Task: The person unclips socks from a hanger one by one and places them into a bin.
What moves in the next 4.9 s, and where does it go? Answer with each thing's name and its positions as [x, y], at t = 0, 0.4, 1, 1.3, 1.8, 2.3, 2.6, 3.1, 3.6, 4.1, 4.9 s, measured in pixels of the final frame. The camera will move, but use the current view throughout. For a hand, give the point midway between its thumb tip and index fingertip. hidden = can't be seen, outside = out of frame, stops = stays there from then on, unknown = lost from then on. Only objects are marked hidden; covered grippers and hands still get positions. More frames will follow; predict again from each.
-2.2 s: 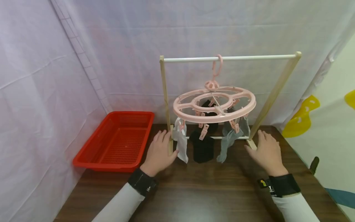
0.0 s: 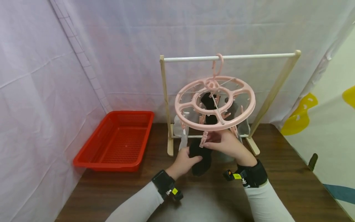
black sock: [201, 158] [201, 158] [200, 157] [200, 156] [199, 157] [197, 156] [193, 154] [181, 149] [160, 135] [137, 126] [135, 138]
left hand: [201, 154] [201, 154] [199, 154] [199, 153] [199, 153] [197, 151] [193, 151] [180, 147] [160, 132] [137, 123] [135, 135]
right hand: [201, 138] [200, 136] [202, 134] stops

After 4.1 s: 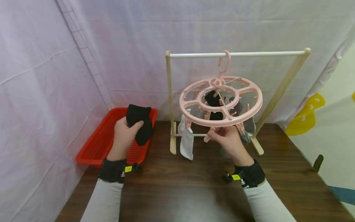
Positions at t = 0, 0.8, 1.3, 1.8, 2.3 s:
black sock: [140, 123] [138, 136] [135, 139] [138, 149] [138, 149]
left hand: [141, 121] [137, 133] [134, 133] [130, 126] [138, 123]

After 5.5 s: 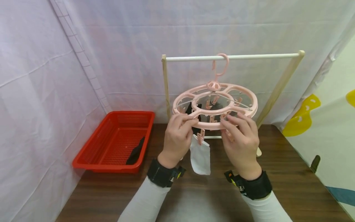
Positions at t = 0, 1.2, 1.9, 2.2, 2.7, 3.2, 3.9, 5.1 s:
white sock: [200, 155] [205, 153] [205, 154] [207, 153] [206, 159] stops
left hand: [192, 122] [179, 117] [199, 141] [202, 142] [206, 151] stops
right hand: [220, 123] [232, 120] [232, 121] [232, 121] [230, 122] [225, 128] [212, 156] [205, 140]

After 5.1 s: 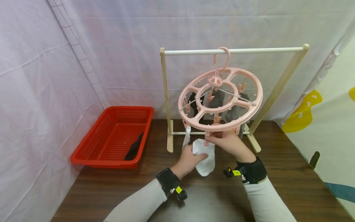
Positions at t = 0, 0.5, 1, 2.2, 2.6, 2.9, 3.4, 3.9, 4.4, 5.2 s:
white sock: [204, 157] [204, 157] [204, 157] [203, 158] [199, 158] [194, 156] [180, 145] [164, 135] [144, 130] [126, 131]
left hand: [205, 150] [205, 149] [204, 149] [203, 150] [199, 151] [194, 149] [178, 138] [163, 129] [140, 120] [120, 121]
right hand: [204, 136] [203, 136] [203, 135] [206, 132] [207, 130] [208, 130] stops

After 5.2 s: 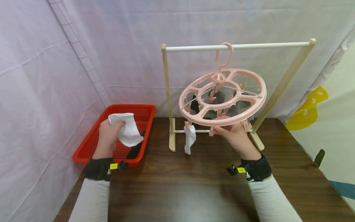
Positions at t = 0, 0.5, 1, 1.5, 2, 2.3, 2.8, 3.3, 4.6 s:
white sock: [127, 129] [132, 137] [132, 138] [127, 153] stops
left hand: [122, 119] [131, 128] [128, 125] [126, 121] [148, 118] [170, 117] [181, 112] [183, 113] [186, 115]

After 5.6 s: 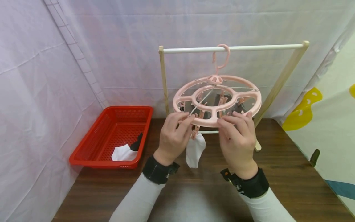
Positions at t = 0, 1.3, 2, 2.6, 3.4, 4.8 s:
white sock: [195, 150] [203, 153] [205, 151] [207, 150] [205, 154] [202, 157]
left hand: [191, 119] [189, 120] [185, 118] [195, 135] [206, 148] [203, 153]
right hand: [218, 121] [219, 121] [222, 119] [225, 119] [222, 122] [209, 149]

